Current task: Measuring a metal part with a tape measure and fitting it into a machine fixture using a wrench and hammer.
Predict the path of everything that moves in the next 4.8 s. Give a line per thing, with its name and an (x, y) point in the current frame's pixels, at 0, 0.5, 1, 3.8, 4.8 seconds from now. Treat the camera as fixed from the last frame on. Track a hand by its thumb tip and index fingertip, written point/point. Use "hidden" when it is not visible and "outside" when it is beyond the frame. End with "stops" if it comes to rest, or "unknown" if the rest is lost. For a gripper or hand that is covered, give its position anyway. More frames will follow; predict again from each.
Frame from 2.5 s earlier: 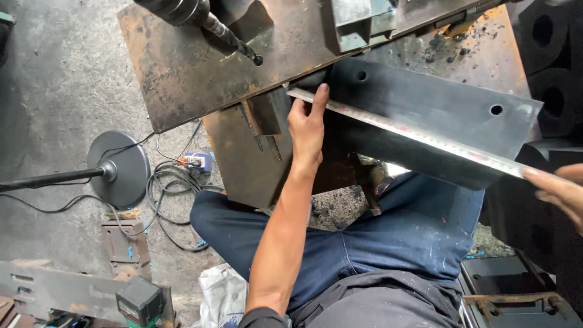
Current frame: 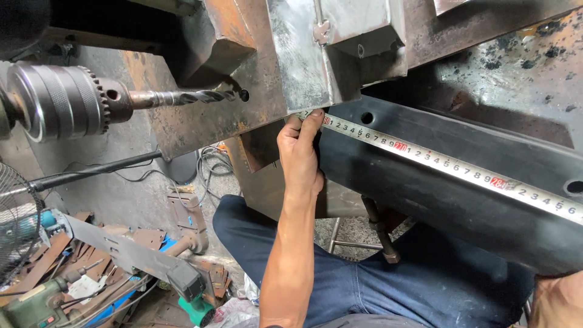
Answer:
tape measure strip: (446, 164) (448, 167) (480, 177) (433, 148) (437, 148)
left hand: (315, 115)/(318, 123) (318, 115)/(323, 113) (318, 115)/(321, 116) (330, 125)/(335, 130) (327, 124)/(334, 132)

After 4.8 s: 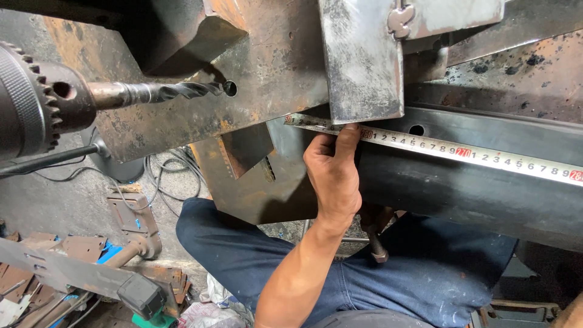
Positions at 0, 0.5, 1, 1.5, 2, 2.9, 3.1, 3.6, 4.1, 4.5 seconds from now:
tape measure strip: (487, 159) (485, 158) (534, 162) (553, 169) (551, 166) (421, 274) (547, 292) outside outside outside
left hand: (350, 126)/(357, 136) (353, 125)/(359, 129) (345, 120)/(350, 127) (340, 122)/(348, 125) (339, 125)/(346, 115) (360, 227)/(366, 218) (567, 274)/(567, 266) outside outside outside

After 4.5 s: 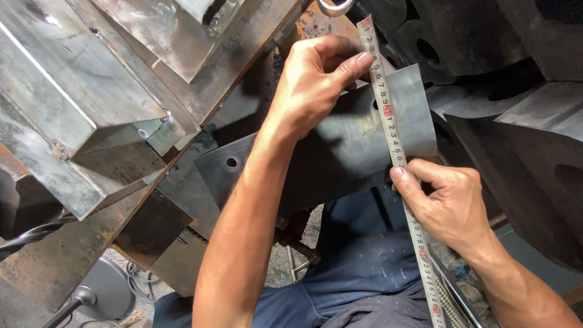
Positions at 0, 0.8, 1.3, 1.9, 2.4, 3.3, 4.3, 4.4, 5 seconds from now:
tape measure strip: (400, 166) (402, 163) (403, 162) (404, 163) (403, 164) (402, 168) (360, 214) (355, 241) (324, 240)
dark D-shaped block with holes: (330, 149) (330, 149) (330, 149) (330, 149) (330, 149) (330, 149) (344, 147) (350, 152) (355, 164)
left hand: (372, 58)/(372, 60) (371, 58)/(371, 63) (372, 56)/(371, 62) (373, 56)/(372, 62) (372, 57)/(371, 60) (370, 61)/(371, 64) (255, 224)/(257, 201) (308, 257)/(302, 227) (318, 275)/(309, 245)
right hand: (395, 170)/(399, 179) (394, 168)/(399, 175) (397, 168)/(402, 177) (397, 167)/(407, 180) (396, 168)/(412, 184) (398, 170)/(410, 185) (356, 233)/(356, 228) (356, 258)/(355, 243) (353, 264)/(357, 258)

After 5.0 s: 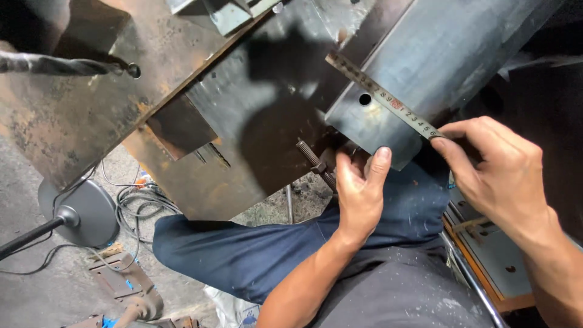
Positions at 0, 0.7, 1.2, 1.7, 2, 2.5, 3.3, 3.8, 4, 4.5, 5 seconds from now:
tape measure strip: (405, 115) (377, 110) (375, 102) (375, 100) (378, 102) (377, 102) (413, 59) outside outside outside outside
left hand: (387, 155)/(369, 138) (355, 169)/(337, 152) (351, 93)/(358, 85) (355, 92)/(362, 87) (357, 93)/(363, 87) (356, 95)/(361, 90) (386, 46)/(388, 48) outside outside outside outside
right hand: (435, 140)/(443, 133) (415, 134)/(426, 121) (410, 130)/(424, 117) (416, 129)/(427, 115) (416, 129)/(426, 114) (418, 131)/(429, 115) (458, 85)/(473, 73) outside outside outside outside

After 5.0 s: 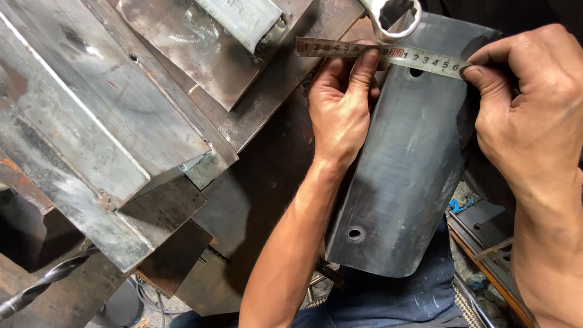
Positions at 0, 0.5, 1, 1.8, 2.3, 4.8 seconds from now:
tape measure strip: (399, 54) (400, 59) (405, 66) (432, 279) (506, 281) hidden
left hand: (370, 59)/(377, 56) (372, 60)/(377, 56) (377, 68)/(380, 71) outside outside/(390, 321) outside
right hand: (488, 85)/(487, 83) (486, 89)/(490, 83) (492, 99)/(497, 92) (519, 327)/(514, 316) outside/(545, 321) unknown

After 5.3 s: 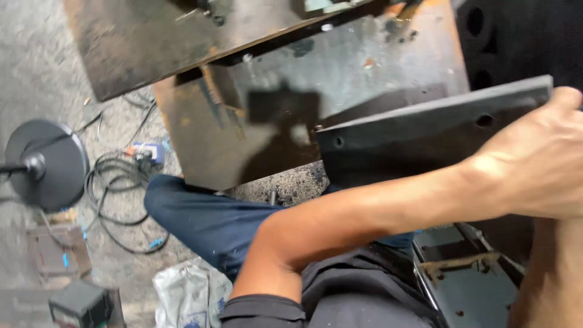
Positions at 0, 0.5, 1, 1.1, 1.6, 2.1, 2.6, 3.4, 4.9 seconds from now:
dark D-shaped block with holes: (437, 137) (460, 131) (445, 203) (366, 217) (286, 208) (366, 161) (381, 154) (441, 109) hidden
left hand: outside/(564, 169) (547, 219)/(563, 177) (419, 300)/(403, 299) (336, 327)/outside (243, 307)/(202, 252) outside/(178, 252) (286, 239)/(260, 201) (401, 182)/(358, 149) unknown

